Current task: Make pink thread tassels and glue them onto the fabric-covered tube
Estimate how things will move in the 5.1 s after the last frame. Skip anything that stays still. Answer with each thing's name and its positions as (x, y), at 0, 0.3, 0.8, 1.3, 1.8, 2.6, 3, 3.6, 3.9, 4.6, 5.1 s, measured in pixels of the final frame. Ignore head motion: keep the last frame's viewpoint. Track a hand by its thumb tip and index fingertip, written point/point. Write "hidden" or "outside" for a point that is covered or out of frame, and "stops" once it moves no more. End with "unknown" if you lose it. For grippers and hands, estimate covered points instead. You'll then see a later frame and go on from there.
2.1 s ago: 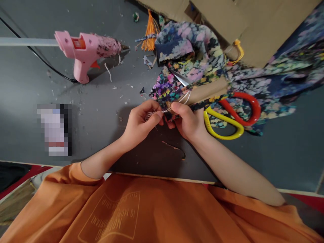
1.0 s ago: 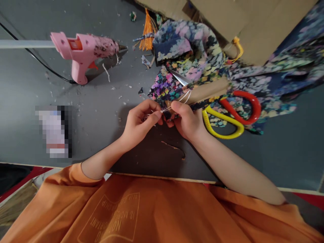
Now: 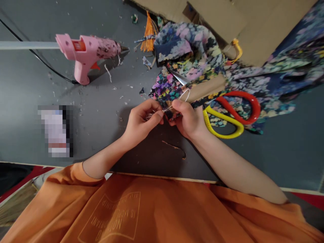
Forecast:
cardboard strip covered in floral fabric: (196, 93) (197, 94) (197, 93) (197, 92) (191, 92) (185, 95) (189, 91) (176, 99) (166, 95) (171, 100) (170, 99)
pink thread tassel with loop: (161, 112) (161, 113) (162, 113) (162, 113) (162, 121) (161, 124) (158, 118) (166, 136) (163, 133) (163, 137) (162, 137)
left hand: (168, 110)/(160, 116) (168, 110)/(160, 116) (168, 111)/(160, 119) (171, 111)/(160, 119) (161, 108)/(155, 118) (157, 114)/(151, 123) (148, 104)/(155, 108) (172, 116)/(160, 119) (167, 111)/(152, 115) (174, 117)/(160, 119) (175, 118)/(166, 115)
right hand: (170, 100)/(171, 112) (169, 99)/(170, 111) (170, 99)/(173, 111) (170, 99)/(175, 111) (166, 104)/(170, 111) (176, 94)/(177, 96) (182, 90)/(185, 89) (172, 99)/(160, 100) (171, 102)/(162, 97) (165, 103)/(166, 95) (163, 105)/(165, 95)

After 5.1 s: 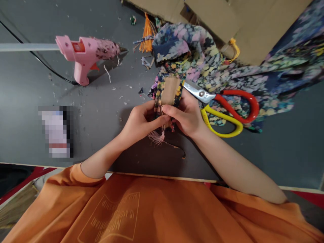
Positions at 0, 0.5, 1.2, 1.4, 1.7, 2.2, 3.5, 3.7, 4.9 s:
cardboard strip covered in floral fabric: (169, 99) (184, 89) (185, 90) (185, 91) (182, 88) (186, 87) (184, 89) stops
pink thread tassel with loop: (161, 136) (167, 121) (163, 119) (163, 119) (163, 118) (164, 118) (162, 117) (162, 116) (164, 123)
left hand: (174, 117)/(165, 115) (171, 127)/(166, 125) (165, 119)/(160, 124) (166, 119)/(160, 124) (167, 119)/(161, 123) (168, 118)/(161, 123) (166, 117)/(158, 119) (165, 117)/(158, 120) (165, 113)/(158, 124)
right hand: (162, 105)/(163, 94) (178, 88)/(182, 82) (178, 89)/(180, 91) (178, 90)/(181, 94) (180, 92)/(173, 93) (169, 99)/(173, 104) (169, 99)/(174, 102) (168, 98)/(173, 101) (170, 99)/(171, 99)

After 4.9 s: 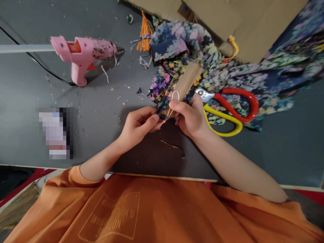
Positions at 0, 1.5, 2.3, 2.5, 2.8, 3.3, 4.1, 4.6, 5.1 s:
cardboard strip covered in floral fabric: (182, 89) (182, 96) (157, 92) (148, 88) (162, 94) (167, 100) (168, 103) (158, 99) (144, 95)
pink thread tassel with loop: (163, 123) (162, 127) (155, 132) (151, 129) (158, 134) (161, 137) (160, 139) (158, 137) (152, 134)
left hand: (163, 113)/(157, 124) (159, 119)/(150, 130) (151, 108)/(143, 120) (143, 105)/(138, 117) (157, 108)/(147, 121) (161, 112)/(151, 122) (166, 116)/(152, 124) (162, 114)/(156, 113) (150, 111)/(146, 108)
right hand: (168, 99)/(169, 99) (175, 92)/(175, 98) (188, 83)/(168, 87) (192, 81)/(169, 94) (164, 107)/(163, 89) (164, 104)/(164, 86) (164, 108)/(163, 91) (167, 99)/(160, 92) (172, 90)/(167, 87)

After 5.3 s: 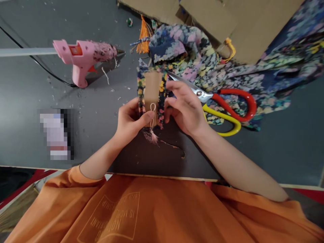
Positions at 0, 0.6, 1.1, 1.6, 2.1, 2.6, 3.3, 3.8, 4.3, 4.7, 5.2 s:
cardboard strip covered in floral fabric: (152, 96) (174, 96) (175, 94) (175, 94) (173, 95) (174, 95) (177, 92) (178, 91) (178, 91) (180, 91) (186, 86)
pink thread tassel with loop: (153, 135) (158, 132) (158, 130) (158, 130) (157, 131) (157, 131) (157, 126) (157, 125) (158, 125) (158, 125) (164, 119)
left hand: (155, 112)/(152, 110) (164, 115)/(154, 122) (162, 117)/(148, 126) (163, 117)/(148, 126) (159, 118)/(155, 104) (154, 120)/(155, 102) (153, 117)/(160, 107) (157, 118)/(159, 114) (153, 118)/(156, 116) (142, 114)/(146, 115) (118, 93)/(122, 103)
right hand: (167, 98)/(163, 89) (167, 98)/(165, 96) (170, 95)/(170, 94) (169, 95)/(169, 93) (167, 96)/(167, 94) (167, 96)/(167, 94) (171, 93)/(171, 90) (171, 93)/(172, 91) (172, 92)/(172, 90) (173, 90)/(173, 89) (183, 84)/(181, 86)

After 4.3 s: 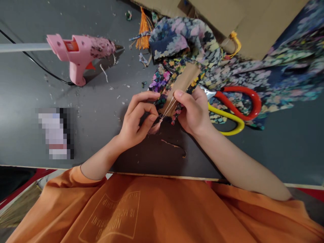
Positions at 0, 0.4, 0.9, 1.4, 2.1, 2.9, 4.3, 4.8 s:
cardboard strip covered in floral fabric: (180, 88) (181, 88) (189, 83) (187, 84) (190, 83) (182, 87) (184, 86) (197, 78)
pink thread tassel with loop: (159, 124) (159, 124) (165, 118) (162, 119) (164, 115) (156, 121) (157, 122) (159, 109)
left hand: (154, 117)/(157, 115) (142, 113)/(146, 114) (117, 91)/(121, 102) (148, 108)/(145, 111) (148, 107)/(144, 98) (158, 111)/(150, 115) (145, 110)/(153, 115) (140, 106)/(142, 113)
right hand: (174, 90)/(174, 87) (175, 87)/(175, 87) (185, 81)/(183, 83) (182, 82)/(180, 82) (187, 81)/(185, 81) (177, 92)/(176, 93) (178, 89)/(181, 90) (190, 81)/(195, 81)

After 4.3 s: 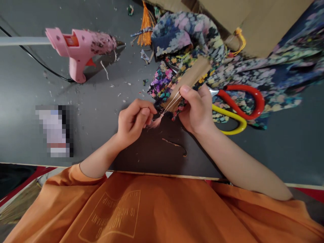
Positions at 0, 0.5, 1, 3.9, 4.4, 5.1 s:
cardboard strip covered in floral fabric: (187, 84) (201, 75) (200, 77) hidden hidden (193, 82)
pink thread tassel with loop: (158, 120) (161, 107) (161, 106) (159, 123) (160, 120) (161, 115)
left hand: (146, 108)/(154, 114) (142, 103)/(143, 111) (135, 97)/(136, 106) (153, 114)/(154, 113) (148, 112)/(150, 111) (141, 99)/(139, 93)
right hand: (180, 86)/(183, 88) (193, 79)/(198, 78) (193, 81)/(198, 79) unknown

